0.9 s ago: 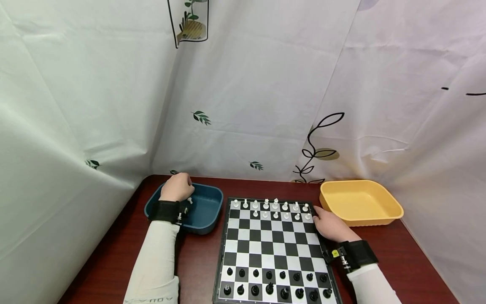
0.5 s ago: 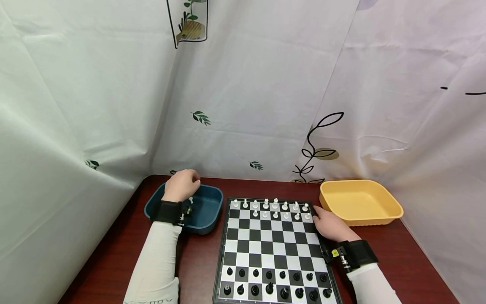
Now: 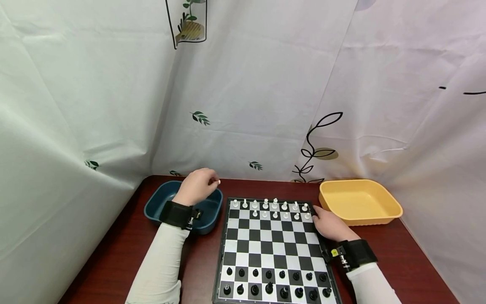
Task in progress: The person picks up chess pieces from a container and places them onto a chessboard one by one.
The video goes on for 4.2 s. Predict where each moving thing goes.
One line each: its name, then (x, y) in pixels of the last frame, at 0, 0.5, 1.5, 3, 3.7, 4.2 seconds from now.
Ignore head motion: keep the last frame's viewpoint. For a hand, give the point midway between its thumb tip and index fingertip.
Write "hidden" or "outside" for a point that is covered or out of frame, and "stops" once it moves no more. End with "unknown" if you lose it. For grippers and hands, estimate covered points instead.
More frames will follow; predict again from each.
white chess pawn: (219, 182) (234, 192) (246, 212) stops
white chess pawn: hidden hidden (194, 212) hidden (200, 200) (201, 207)
left hand: (219, 184) (237, 193) (248, 211) (221, 193) (195, 203) (196, 209)

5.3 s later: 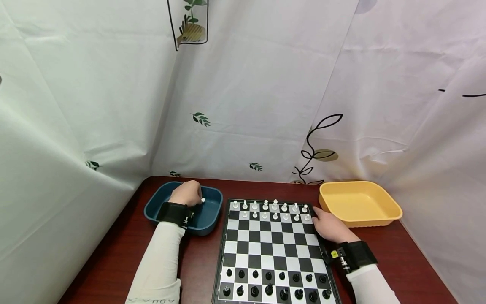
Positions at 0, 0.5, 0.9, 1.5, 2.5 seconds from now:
white chess pawn: (203, 200) (207, 195) (216, 191) (231, 199) (236, 214)
left hand: (199, 203) (206, 196) (217, 191) (232, 198) (233, 209)

